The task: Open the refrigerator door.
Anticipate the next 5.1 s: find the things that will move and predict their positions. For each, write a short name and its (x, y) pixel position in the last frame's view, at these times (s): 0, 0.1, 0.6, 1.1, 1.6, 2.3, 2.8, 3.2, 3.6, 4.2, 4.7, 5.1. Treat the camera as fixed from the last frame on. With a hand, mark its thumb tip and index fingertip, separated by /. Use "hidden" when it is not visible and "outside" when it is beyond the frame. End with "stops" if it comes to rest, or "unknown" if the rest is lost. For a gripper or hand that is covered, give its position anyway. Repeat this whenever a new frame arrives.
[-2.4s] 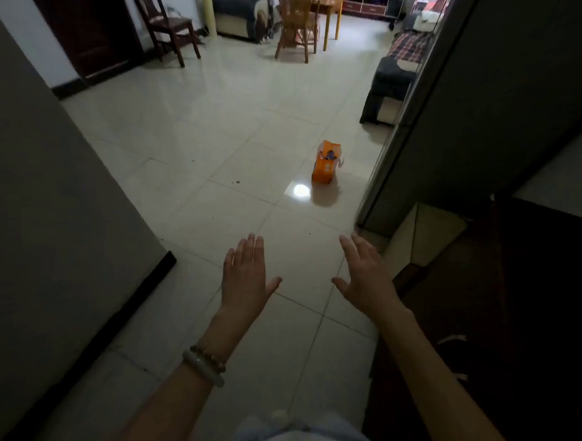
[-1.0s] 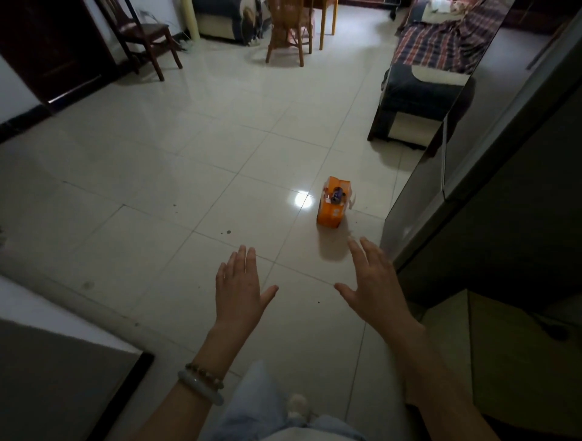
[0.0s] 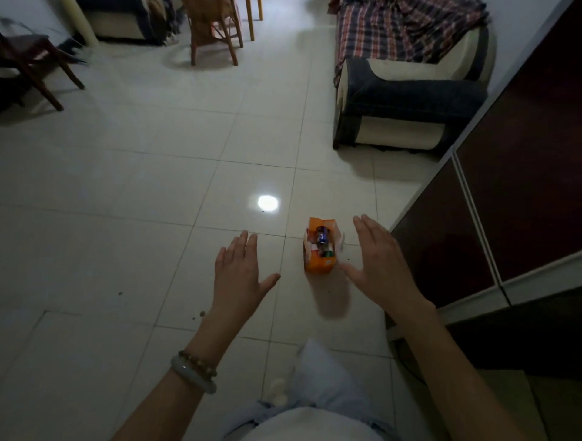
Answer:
dark red upper refrigerator door: (527, 155) (527, 155) (527, 155) (527, 155) (527, 155) (527, 155) (527, 155) outside outside outside outside outside
left hand: (279, 269)/(251, 230) (285, 251)/(259, 213) (318, 151)/(305, 120) (361, 125)/(361, 95) (370, 102)/(385, 74) (473, 47)/(502, 11) (548, 24)/(561, 8) (572, 8)/(563, 14) (504, 26)/(513, 16) (400, 52)/(444, 10) (359, 74)/(379, 49) (322, 103)/(346, 86)
right hand: (339, 261)/(355, 215) (337, 244)/(354, 201) (354, 149)/(372, 119) (386, 129)/(414, 106) (388, 111)/(425, 91) (470, 62)/(525, 23) (519, 55)/outside (518, 56)/outside (494, 35)/outside (403, 54)/(447, 15) (354, 56)/(389, 21) (306, 70)/(330, 49)

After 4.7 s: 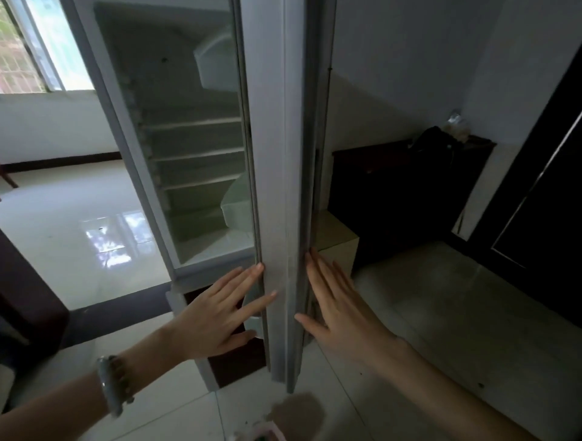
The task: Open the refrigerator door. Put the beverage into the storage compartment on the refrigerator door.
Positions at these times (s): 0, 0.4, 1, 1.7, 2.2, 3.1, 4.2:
dark red upper refrigerator door: (286, 168) (365, 174) (400, 164) (397, 150) (411, 134) (408, 124) (403, 154)
left hand: (259, 331)/(275, 286) (357, 339)/(367, 290) (391, 328)/(402, 287) (344, 296)/(349, 274) (374, 284)/(365, 275) (395, 266)/(384, 253) (334, 290)/(314, 267)
right hand: (291, 313)/(303, 251) (394, 330)/(416, 268) (445, 314)/(459, 266) (421, 242)/(435, 198) (463, 218)/(470, 180) (471, 199)/(479, 160) (347, 288)/(339, 251)

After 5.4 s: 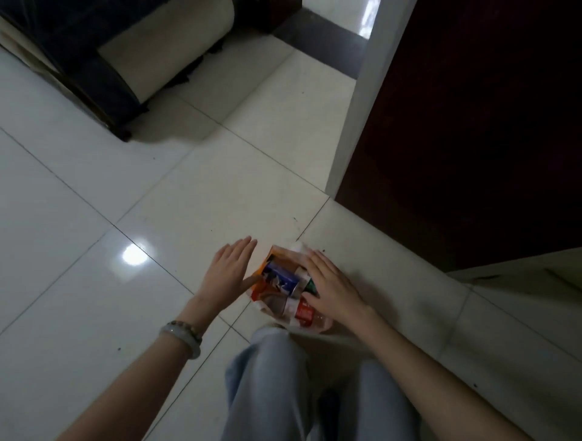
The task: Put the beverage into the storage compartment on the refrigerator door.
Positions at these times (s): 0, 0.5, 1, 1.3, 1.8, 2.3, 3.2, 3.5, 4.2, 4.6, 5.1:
blue Pepsi can: (281, 277) (271, 274) (280, 273) (310, 267) (341, 272) (343, 271) hidden hidden hidden hidden hidden
red-capped water bottle: (296, 310) (296, 310) (296, 310) (296, 310) (294, 305) (293, 301) (393, 312) hidden hidden hidden hidden
left hand: (263, 273)/(255, 237) (256, 270)/(249, 245) (260, 282)/(257, 255) (266, 295)/(274, 263) unknown
right hand: (302, 289)/(303, 248) (268, 286)/(272, 261) (275, 285)/(284, 254) (302, 280)/(319, 247) (333, 283)/(354, 251) (337, 284)/(356, 253) unknown

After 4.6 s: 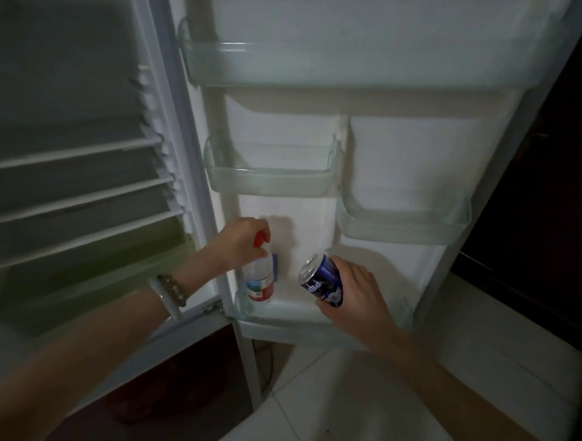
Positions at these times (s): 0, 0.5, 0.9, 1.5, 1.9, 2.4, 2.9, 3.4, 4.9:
blue Pepsi can: (323, 280) (330, 286) (327, 279) (381, 170) (375, 186) (370, 188) (387, 209) hidden hidden
red-capped water bottle: (259, 271) (261, 290) (258, 292) (261, 296) stops
left hand: (266, 252)/(267, 240) (264, 270)/(268, 265) (263, 270)/(264, 261) (284, 271)/(290, 237) (278, 279)/(283, 245) (272, 293)/(276, 252) (251, 409)/(236, 347) outside outside
right hand: (319, 299)/(330, 256) (328, 310)/(339, 270) (322, 300)/(335, 252) (361, 196)/(382, 144) (360, 197)/(377, 166) (360, 196)/(391, 158) (322, 351)/(318, 289) outside outside

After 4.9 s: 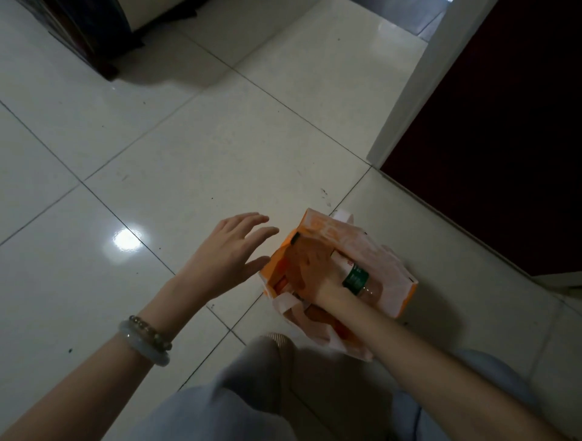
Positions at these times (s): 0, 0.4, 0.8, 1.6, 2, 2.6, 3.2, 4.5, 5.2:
green-capped water bottle: (344, 267) (344, 267) (344, 267) (338, 268) (338, 268) (364, 256) hidden hidden hidden
red-capped water bottle: (318, 311) (306, 301) (361, 291) (540, 264) (507, 255) outside hidden hidden hidden
left hand: (266, 261)/(274, 230) (256, 252)/(268, 230) (256, 234)/(283, 223) (345, 265)/(336, 276) (347, 253)/(344, 266) (393, 244)/(347, 245) unknown
right hand: (299, 279)/(302, 255) (295, 288)/(294, 259) (339, 295)/(353, 241) (472, 280)/(518, 201) (459, 280)/(487, 204) outside unknown

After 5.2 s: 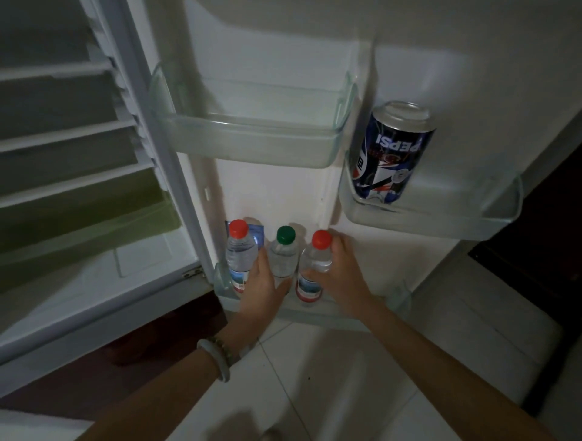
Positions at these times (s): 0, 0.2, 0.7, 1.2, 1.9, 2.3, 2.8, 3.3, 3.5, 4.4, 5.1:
green-capped water bottle: (283, 261) (279, 266) (278, 272) (278, 272) hidden hidden hidden hidden hidden hidden hidden
left hand: (290, 279)/(264, 244) (291, 290)/(261, 253) (279, 404)/(252, 351) outside outside outside unknown
right hand: (299, 267)/(319, 234) (307, 272)/(325, 233) (304, 402)/(298, 340) outside outside outside unknown

